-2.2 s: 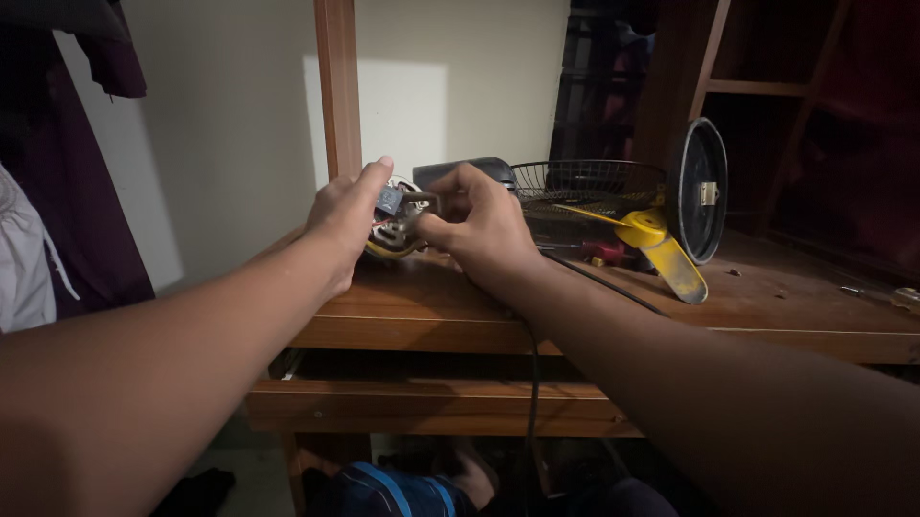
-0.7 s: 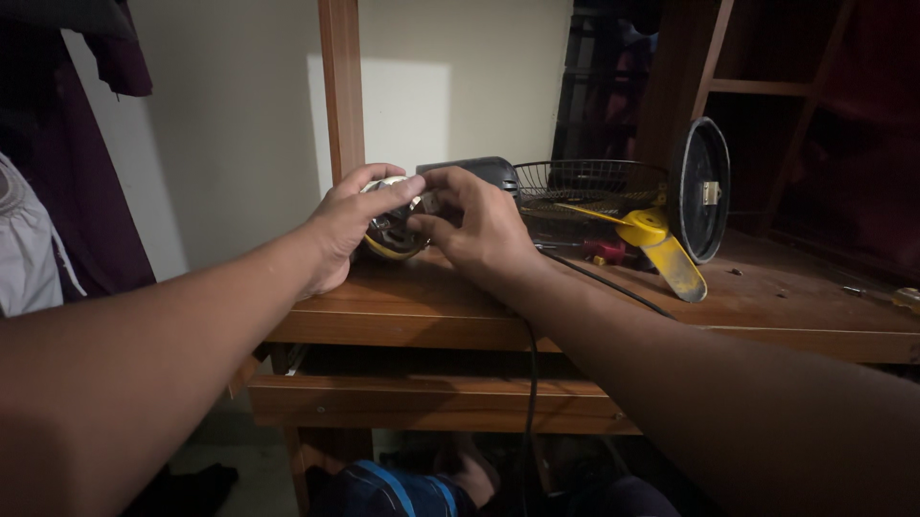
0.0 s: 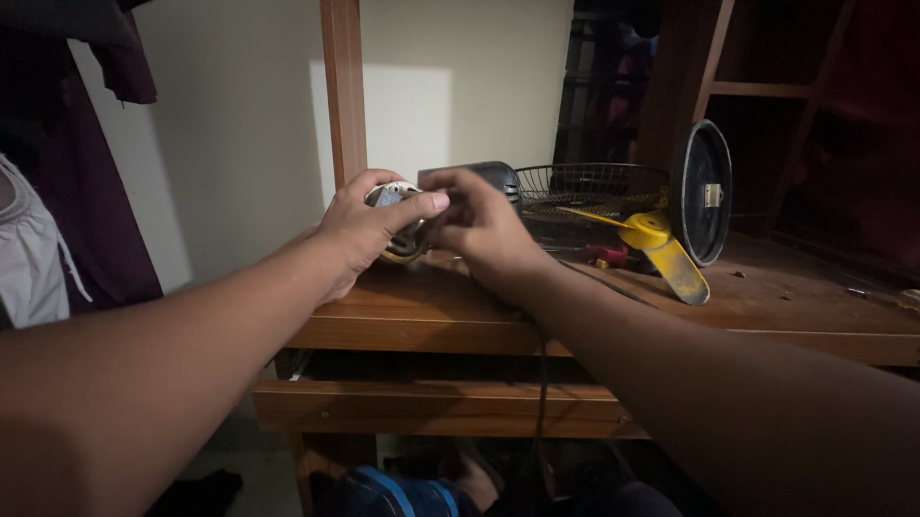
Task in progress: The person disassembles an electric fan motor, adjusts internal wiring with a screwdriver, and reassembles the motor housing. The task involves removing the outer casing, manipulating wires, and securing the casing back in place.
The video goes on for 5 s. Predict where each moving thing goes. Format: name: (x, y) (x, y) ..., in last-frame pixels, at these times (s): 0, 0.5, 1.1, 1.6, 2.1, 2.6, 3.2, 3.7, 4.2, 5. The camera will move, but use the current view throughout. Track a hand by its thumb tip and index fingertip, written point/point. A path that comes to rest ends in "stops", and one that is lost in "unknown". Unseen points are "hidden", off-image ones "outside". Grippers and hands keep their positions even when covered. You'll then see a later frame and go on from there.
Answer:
left hand: (439, 203)/(407, 187) (424, 189)/(394, 185) (439, 202)/(402, 189) (444, 209)/(393, 183) (445, 201)/(401, 188) (440, 202)/(401, 185) (452, 219)/(398, 191) (451, 222)/(398, 193) (451, 219)/(401, 189) (452, 232)/(405, 196)
right hand: (430, 236)/(423, 184) (487, 250)/(481, 252) (482, 244)/(477, 241) (449, 192)/(447, 190) (437, 193)/(435, 189) (435, 188)/(432, 184) (410, 186)/(409, 190) (409, 193)/(405, 187) (406, 187)/(415, 196) (406, 195)/(422, 200)

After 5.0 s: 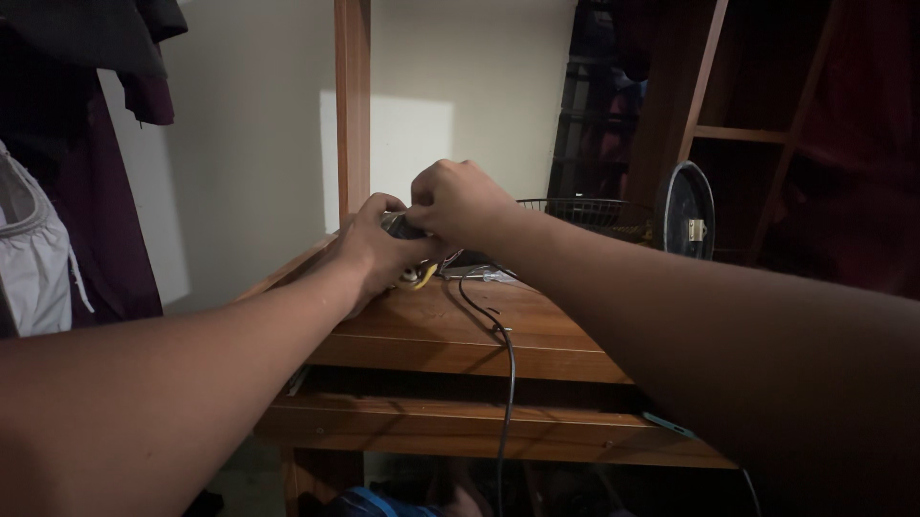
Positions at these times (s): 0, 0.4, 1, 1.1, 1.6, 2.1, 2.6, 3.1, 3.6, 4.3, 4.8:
small clear-handled screwdriver: (482, 274) (482, 274) (482, 274) (482, 274) (482, 274) (482, 274) (482, 274) (499, 273) (490, 236) (452, 230) (450, 228)
right hand: (411, 217)/(426, 223) (416, 215)/(423, 208) (421, 219)/(427, 224) (422, 220)/(430, 223) (415, 215)/(430, 213) (426, 207)/(428, 220) (475, 283)/(488, 267) (495, 285)/(486, 280) (490, 238)/(485, 229) (465, 226)/(450, 223) (464, 226)/(451, 226)

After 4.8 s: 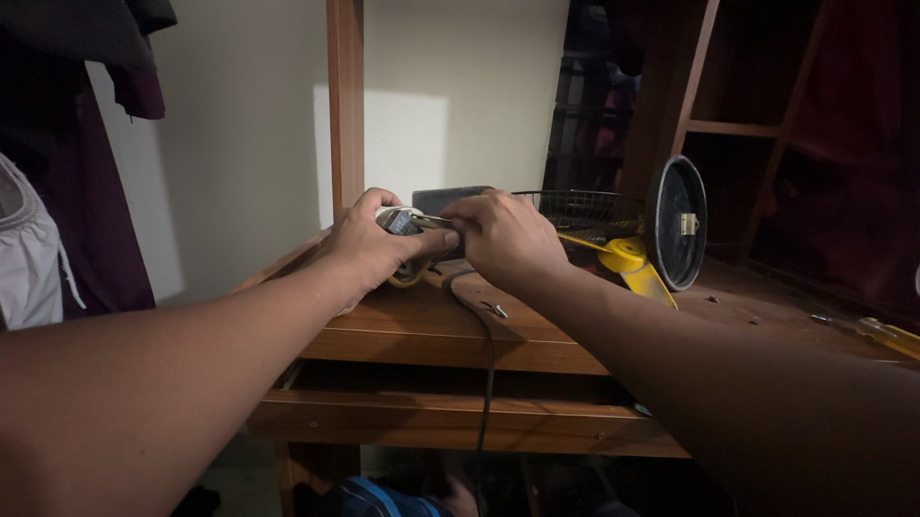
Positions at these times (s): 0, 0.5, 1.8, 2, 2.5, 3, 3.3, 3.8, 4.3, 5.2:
left hand: (459, 245)/(408, 223) (453, 244)/(406, 216) (456, 258)/(406, 222) (460, 255)/(411, 227) (451, 258)/(404, 222) stops
right hand: (460, 221)/(447, 222) (446, 211)/(448, 221) (455, 244)/(460, 234) (443, 236)/(446, 230) (446, 247)/(455, 235) (437, 221)/(451, 231) (440, 222)/(450, 225) (444, 229)/(452, 225) (443, 226)/(447, 221) (441, 218)/(457, 243)

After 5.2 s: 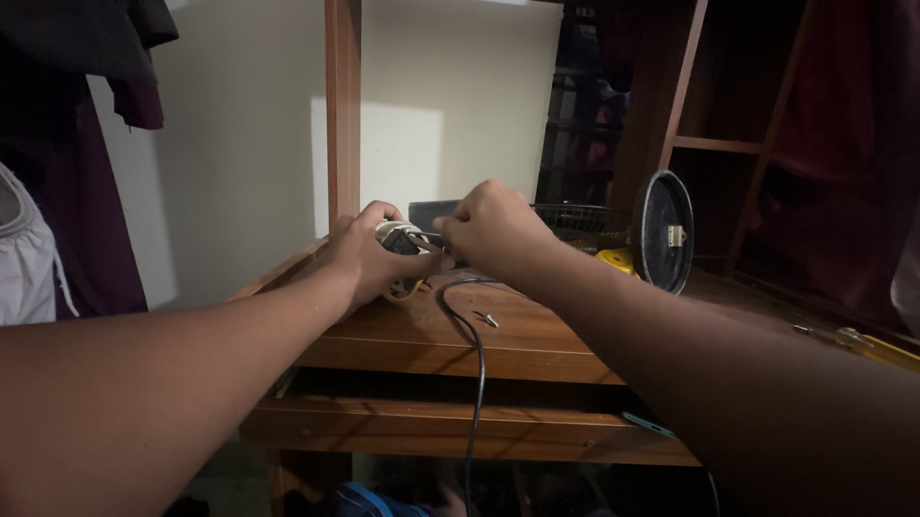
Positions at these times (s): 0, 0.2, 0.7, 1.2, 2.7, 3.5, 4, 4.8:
fan motor with yellow wire: (401, 258) (405, 257) (404, 261) (403, 260) (406, 261) (403, 260) (401, 260) (366, 227)
small clear-handled screwdriver: (438, 236) (432, 233) (439, 237) (436, 236) (434, 236) (431, 238) (441, 235) (479, 281)
left hand: (449, 269)/(401, 233) (451, 265)/(411, 237) (453, 273)/(405, 235) (453, 271)/(404, 237) (451, 277)/(406, 230) (449, 270)/(408, 238) (447, 268)/(409, 231) (342, 170)/(348, 209)
right hand: (438, 229)/(454, 254) (441, 246)/(454, 249) (441, 229)/(458, 256) (440, 232)/(454, 251) (437, 228)/(438, 240) (432, 239)/(431, 241) (449, 246)/(447, 240) (494, 280)/(489, 272)

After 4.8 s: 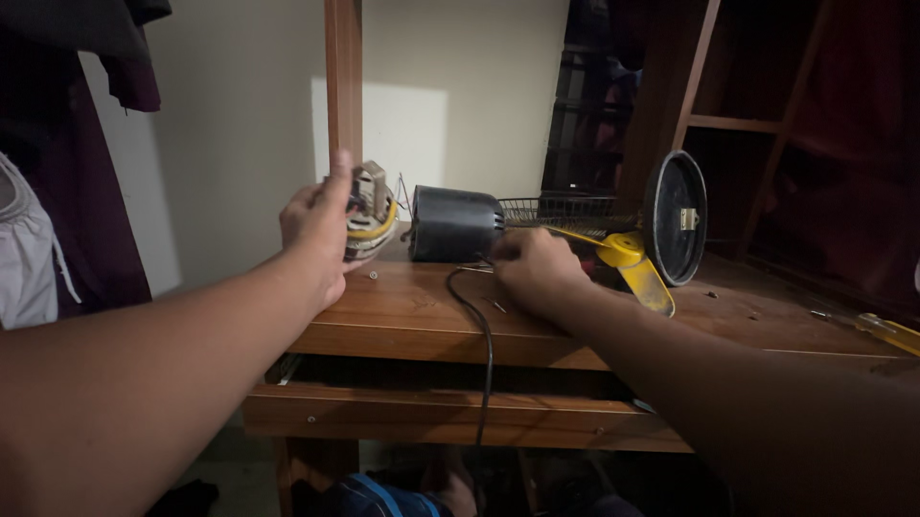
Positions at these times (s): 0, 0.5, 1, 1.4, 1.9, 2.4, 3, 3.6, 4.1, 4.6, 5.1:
fan motor with yellow wire: (367, 213) (375, 218) (376, 216) (395, 225) (417, 233) (418, 241) (411, 243) (397, 234) (406, 222) (402, 218) (410, 230)
black motor housing: (456, 224) (456, 224) (456, 224) (456, 224) (456, 224) (463, 222) (462, 221) (458, 213) (493, 180) (500, 182) (488, 209)
left hand: (340, 153)/(348, 194) (349, 158)/(350, 192) (347, 160)/(345, 196) (380, 165)/(378, 197) (420, 179)/(402, 213) (448, 203)/(417, 210) (420, 232)/(417, 210) (402, 205)/(399, 206) (406, 187)/(391, 203) (397, 179)/(381, 200) (423, 198)/(386, 199)
right hand: (499, 267)/(494, 259) (396, 286)/(376, 268) (383, 285)/(365, 283) (440, 280)/(445, 275) (439, 251)/(450, 239) (487, 222)/(526, 212) (462, 203)/(507, 235) (462, 193)/(504, 198) (501, 178)/(555, 179) (509, 169)/(559, 177) (496, 181)/(548, 184)

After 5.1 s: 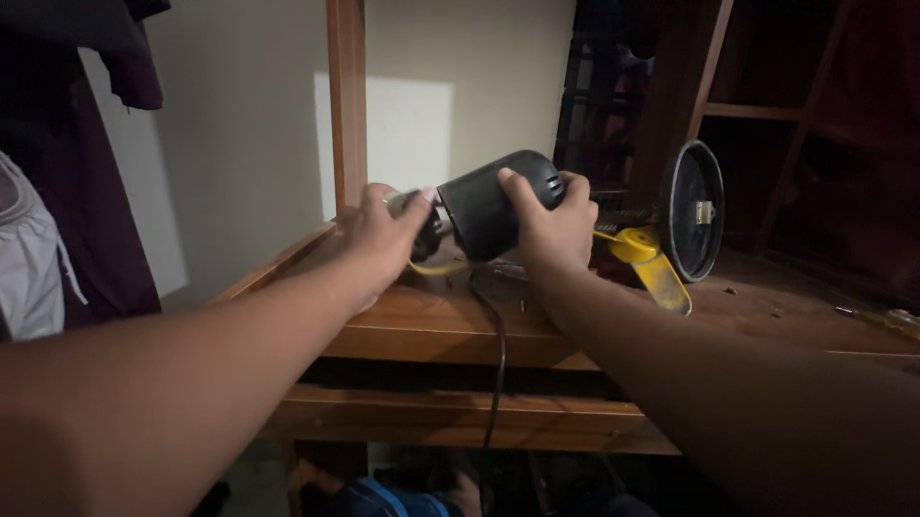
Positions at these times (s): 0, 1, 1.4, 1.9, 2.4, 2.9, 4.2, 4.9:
fan motor with yellow wire: (417, 227) (427, 272) (427, 272) (427, 272) (427, 272) (427, 272) (423, 249) (431, 236)
black motor housing: (497, 204) (494, 203) (498, 178) (507, 186) (498, 209) (540, 208) (502, 224) (508, 223)
left hand: (429, 194)/(392, 196) (486, 270)/(457, 177) (501, 227)/(462, 147) (501, 254)/(461, 160) (502, 268)/(458, 172) (478, 278)/(466, 205) (431, 234)/(435, 200) (450, 289)/(429, 201)
right hand: (504, 175)/(557, 178) (563, 159)/(560, 182) (559, 217)/(573, 191) (583, 218)/(581, 222) (538, 189)/(541, 215) (578, 171)/(599, 205) (521, 205)/(547, 182) (535, 197)/(563, 202)

